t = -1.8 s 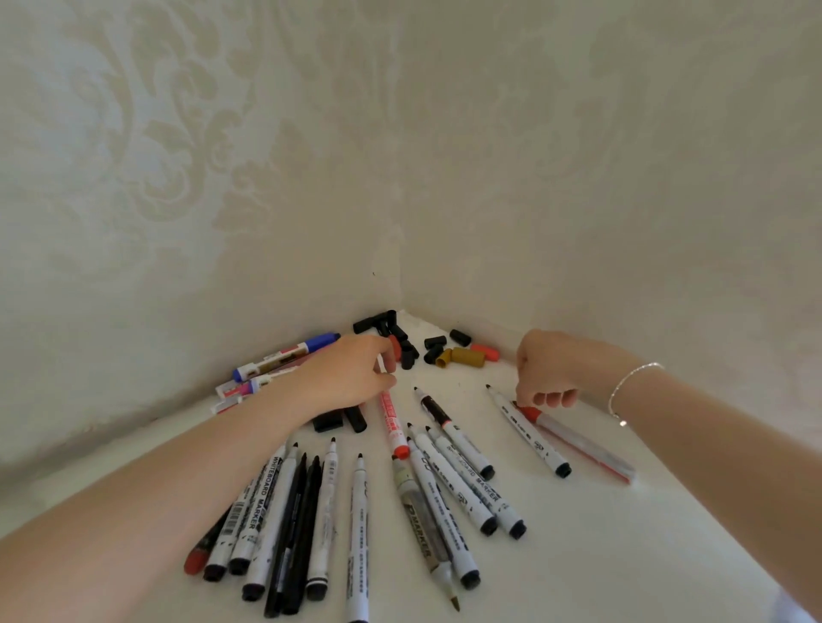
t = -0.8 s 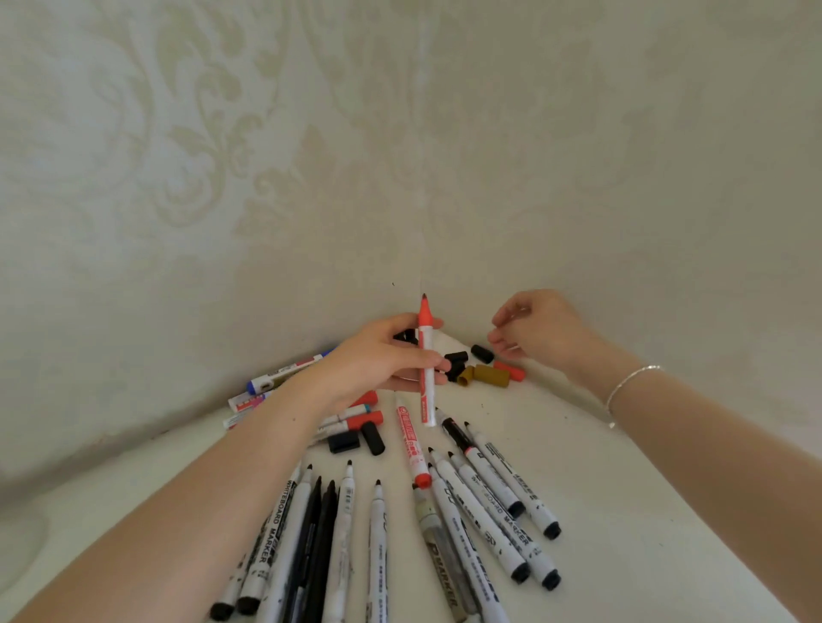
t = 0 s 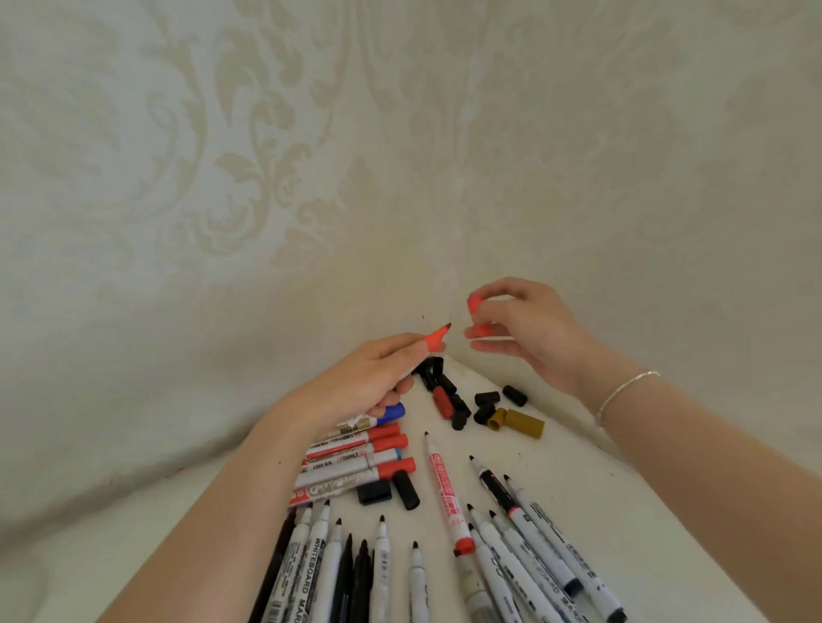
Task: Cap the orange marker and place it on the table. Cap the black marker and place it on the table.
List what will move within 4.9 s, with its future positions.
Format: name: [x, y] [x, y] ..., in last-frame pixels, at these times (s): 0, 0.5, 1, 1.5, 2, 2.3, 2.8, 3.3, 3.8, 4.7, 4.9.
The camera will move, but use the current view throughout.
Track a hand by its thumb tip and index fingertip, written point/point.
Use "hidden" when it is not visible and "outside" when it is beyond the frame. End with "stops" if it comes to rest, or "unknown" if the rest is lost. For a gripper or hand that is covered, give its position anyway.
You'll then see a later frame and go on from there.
white marker with orange tip: [421, 352] [420, 353] [408, 326] [395, 376] [327, 409] [301, 431] [301, 431] [301, 431] hidden hidden hidden
orange cap: [477, 316] [452, 326] [428, 307] [428, 359] [361, 395] [358, 400] [358, 400] [358, 400] hidden hidden hidden
black marker with red end: [274, 565] [274, 565] [274, 565] [274, 565] [274, 565] [274, 565] [273, 595] [289, 514] [327, 410] [326, 398] [317, 391]
dark red cap: [443, 402] [443, 402] [443, 402] [443, 402] [443, 402] [442, 410] [432, 390] [420, 367] [378, 380] [360, 380] [353, 380]
left hand: [430, 344]/[452, 346] [427, 339]/[448, 339] [424, 312]/[437, 332] [417, 361]/[415, 361] [326, 397]/[341, 390] [294, 444]/[290, 451] [296, 569]/[269, 575] [310, 497]/[288, 517] [338, 408]/[340, 415] [350, 380]/[352, 378] [326, 382]/[338, 368]
right hand: [474, 317]/[466, 304] [461, 327]/[442, 322] [433, 277]/[428, 308] [431, 348]/[418, 357] [454, 383]/[429, 377] [444, 396]/[445, 397] [441, 399]/[445, 391] [417, 359]/[405, 361] [381, 367]/[366, 372] [359, 343]/[370, 380] [416, 402]/[419, 405]

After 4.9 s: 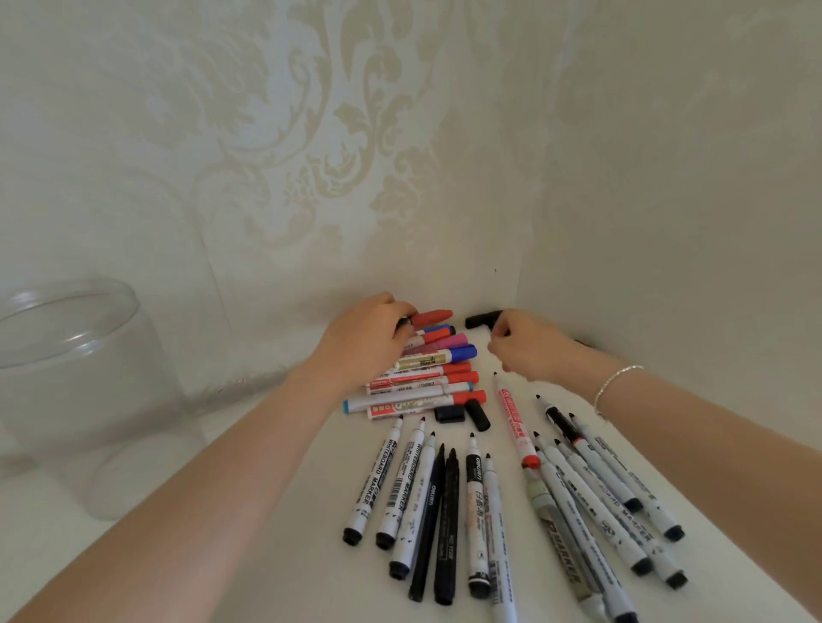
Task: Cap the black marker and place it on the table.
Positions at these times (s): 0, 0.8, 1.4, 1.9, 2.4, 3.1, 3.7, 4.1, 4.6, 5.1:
black marker with red end: [402, 324] [392, 346] [392, 346] [392, 346] [392, 346] [392, 346] hidden hidden hidden hidden
dark red cap: [433, 317] [437, 330] [440, 339] hidden hidden hidden hidden hidden hidden hidden
white marker with red print: [516, 421] [516, 421] [514, 394] [456, 318] [452, 315] [433, 324] [439, 345] [435, 339] [441, 338] [467, 308]
wide black cap: [450, 414] [450, 414] [450, 414] [450, 414] [444, 415] [499, 332] [503, 301] [511, 294] [501, 303] [485, 303]
black cap with clip: hidden [535, 358] [535, 358] [523, 379] [520, 383] [514, 388] stops
left hand: [411, 315]/[419, 306] [504, 377]/[493, 377] [525, 364]/[504, 383] [473, 297]/[464, 311] [468, 291]/[463, 304] [453, 305]/[456, 316] [461, 335]/[460, 336] [455, 328]/[456, 331] [462, 330]/[466, 332] [478, 301]/[480, 313]
right hand: [490, 339]/[492, 343] [579, 368]/[581, 370] [554, 343]/[531, 331] [522, 373]/[523, 375] [447, 404]/[432, 402] [500, 333]/[479, 323] [505, 307]/[490, 287] [513, 297]/[494, 279] [503, 299]/[490, 292] [493, 298]/[483, 293]

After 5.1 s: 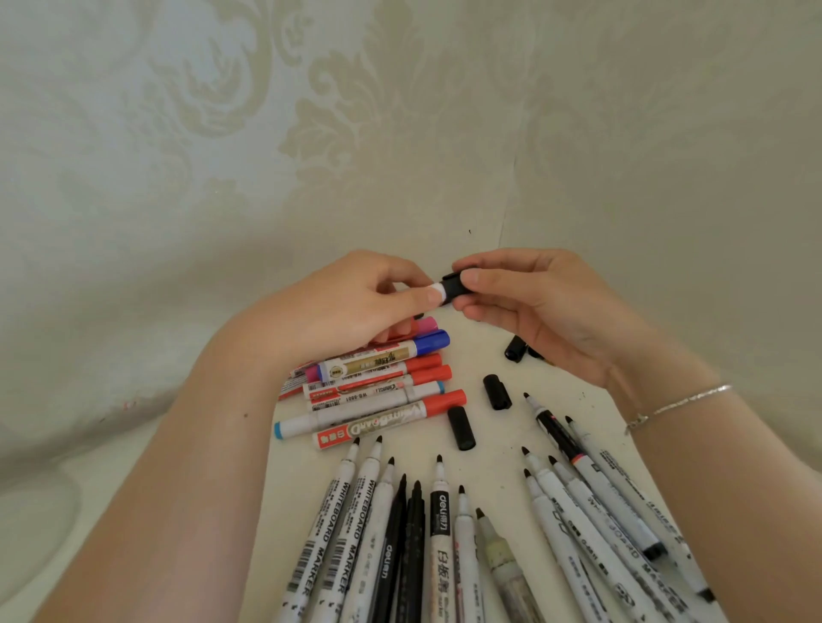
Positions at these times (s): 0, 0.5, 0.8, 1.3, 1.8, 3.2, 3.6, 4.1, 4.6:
white marker with red print: [426, 299] [434, 286] [373, 362] [386, 392] [380, 387] [356, 396] stops
wide black cap: [455, 285] [463, 282] [447, 331] [434, 378] [427, 374] hidden [427, 376] stops
long black cap: [461, 428] [461, 428] [461, 428] [461, 428] [462, 430] [429, 372] [380, 377] [404, 392] [387, 336]
thick black marker: [414, 556] [414, 556] [414, 556] [414, 556] [414, 556] [414, 556] [414, 556] [403, 603] [532, 326]
left hand: [444, 284]/[449, 300] [465, 281]/[461, 299] [439, 342]/[435, 343] [414, 395]/[409, 376] [406, 376]/[402, 362] [440, 359]/[448, 354] [397, 367]/[407, 360] [424, 371]/[435, 359] [396, 320]/[391, 312]
right hand: [465, 279]/[451, 272] [466, 279]/[454, 272] [446, 328]/[438, 325] [444, 378]/[439, 370] [448, 444]/[464, 420] [432, 333]/[441, 342] [395, 523]/[389, 529] [403, 543]/[371, 545] [473, 340]/[491, 322]

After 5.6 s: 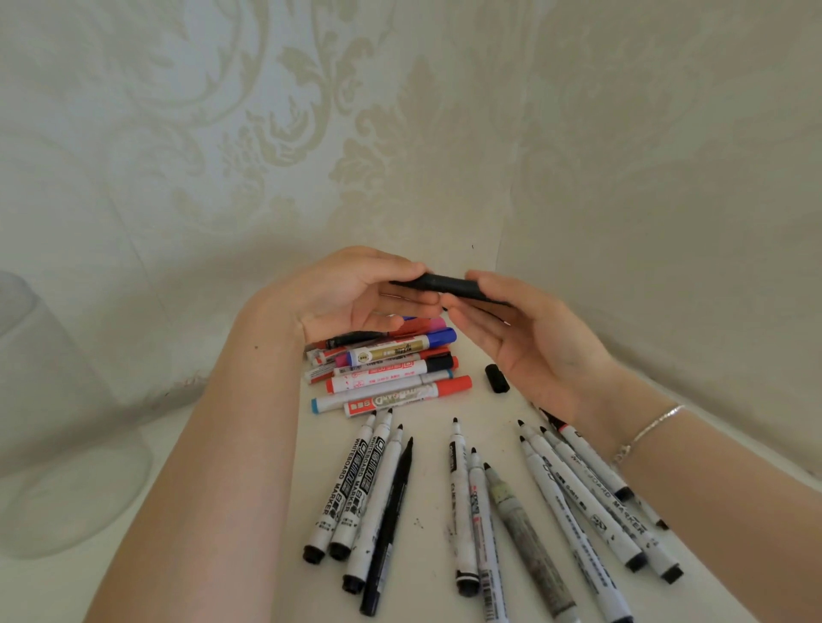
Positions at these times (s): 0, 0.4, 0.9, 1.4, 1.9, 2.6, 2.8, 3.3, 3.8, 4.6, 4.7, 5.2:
long black cap: [408, 280] [418, 287] [432, 255] hidden hidden hidden hidden hidden hidden hidden hidden hidden
thick black marker: [465, 289] [449, 294] [475, 298] [423, 284] [423, 343] [407, 349] stops
small black cap: [512, 343] [512, 343] [512, 343] [512, 343] [512, 343] [512, 343] [512, 343] [512, 343] [512, 343] [503, 352] [496, 358] [496, 358]
bunch of capped colored markers: [384, 365] [384, 365] [384, 365] [384, 365] [384, 365] [384, 365] [384, 365] [384, 365] [384, 365] [384, 365] [384, 365] [408, 357]
left hand: [431, 274]/[445, 286] [440, 274]/[436, 292] [466, 255]/[454, 268] [438, 284]/[460, 270] [424, 348]/[433, 335] [421, 345]/[428, 333] [421, 345]/[428, 334] [415, 344]/[423, 332] [415, 343]/[423, 333] [419, 343]/[426, 332] [418, 344]/[424, 330] [432, 395]/[421, 309]
right hand: [476, 286]/[463, 281] [448, 293]/[442, 285] [469, 285]/[457, 293] [562, 303]/[536, 296] [494, 299]/[486, 284] [465, 297]/[459, 290] [469, 294]/[458, 292] [479, 286]/[458, 282] [489, 297]/[480, 289] [541, 314]/[509, 311] [549, 294]/[522, 302] [515, 313]/[474, 303]

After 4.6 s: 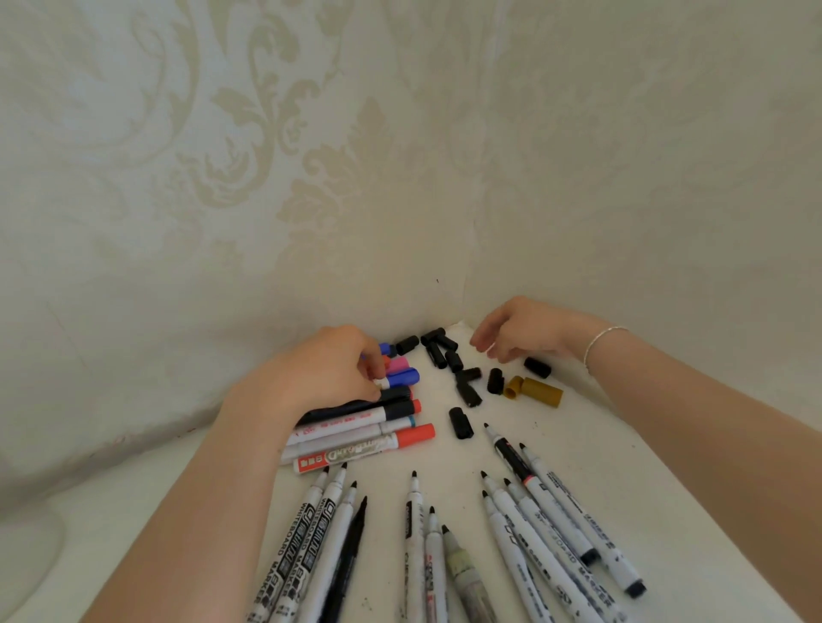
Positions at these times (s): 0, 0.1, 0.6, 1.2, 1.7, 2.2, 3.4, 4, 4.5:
white marker with red print: [340, 424] [340, 424] [340, 424] [307, 447] [235, 472] stops
wide black cap: [399, 410] [399, 410] [399, 410] [369, 433] [352, 435] stops
thick black marker: [353, 407] [353, 407] [353, 407] [342, 417] [338, 428] stops
white whiteboard marker: [289, 546] [289, 546] [289, 546] [289, 546] [289, 546] [289, 546] [285, 580] [397, 370] [384, 361]
small black cap: hidden hidden hidden [382, 354] [395, 351] [412, 371] [458, 400] [485, 345] [459, 350]
bunch of capped colored markers: [360, 414] [360, 414] [361, 410] [331, 419] [307, 422] [277, 473] stops
left hand: [377, 389]/[385, 376] [377, 390]/[383, 373] [391, 446]/[383, 348] [343, 465]/[340, 375] [320, 466]/[330, 373] [328, 461]/[337, 368] [323, 538]/[299, 548] [420, 349]/[436, 356] [406, 341]/[423, 334]
right hand: [507, 352]/[476, 348] [515, 331]/[488, 338] [481, 351]/[439, 341] [407, 363]/[370, 346] [410, 358]/[382, 348] [433, 367]/[408, 357] [459, 359]/[440, 357] [474, 320]/[460, 310] [452, 329]/[443, 315]

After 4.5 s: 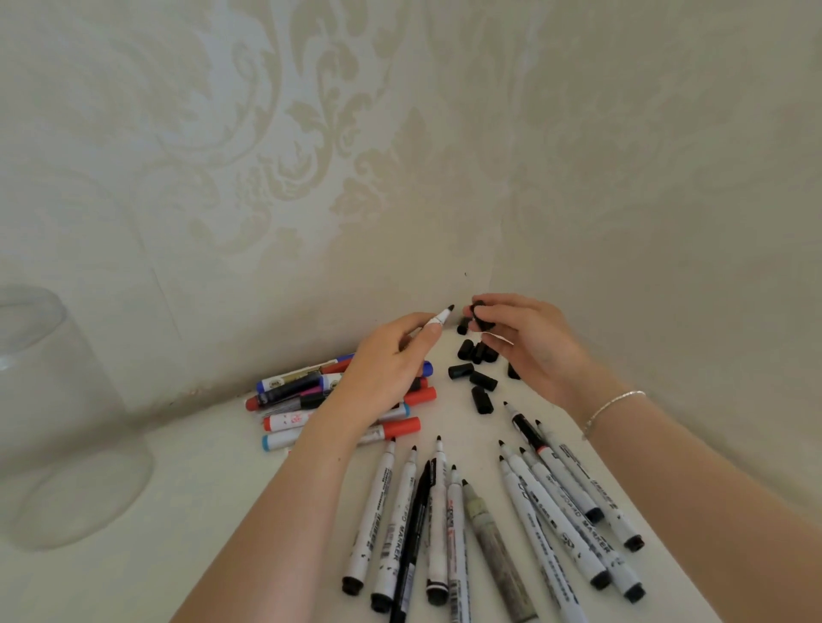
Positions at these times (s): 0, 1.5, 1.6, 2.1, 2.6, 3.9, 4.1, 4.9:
white whiteboard marker: [416, 335] [412, 347] [416, 347] [379, 328] [371, 323] [379, 336] [379, 339] [310, 364]
small black cap: [483, 316] [439, 328] [443, 329] [466, 358] [489, 389] stops
small black cap: [483, 382] [483, 382] [483, 382] [483, 382] [481, 370] [408, 315] [405, 319] [371, 352]
left hand: [436, 320]/[451, 315] [438, 329]/[439, 326] [445, 331]/[450, 327] [388, 308]/[408, 324] [384, 308]/[402, 325] [402, 323]/[412, 328] [401, 324]/[410, 331] [326, 349]/[343, 341]
right hand: [477, 312]/[470, 300] [425, 314]/[434, 331] [435, 314]/[444, 333] [529, 386]/[528, 385] [478, 372]/[473, 371] [409, 300]/[403, 298] [406, 305]/[402, 305] [500, 345]/[488, 343]

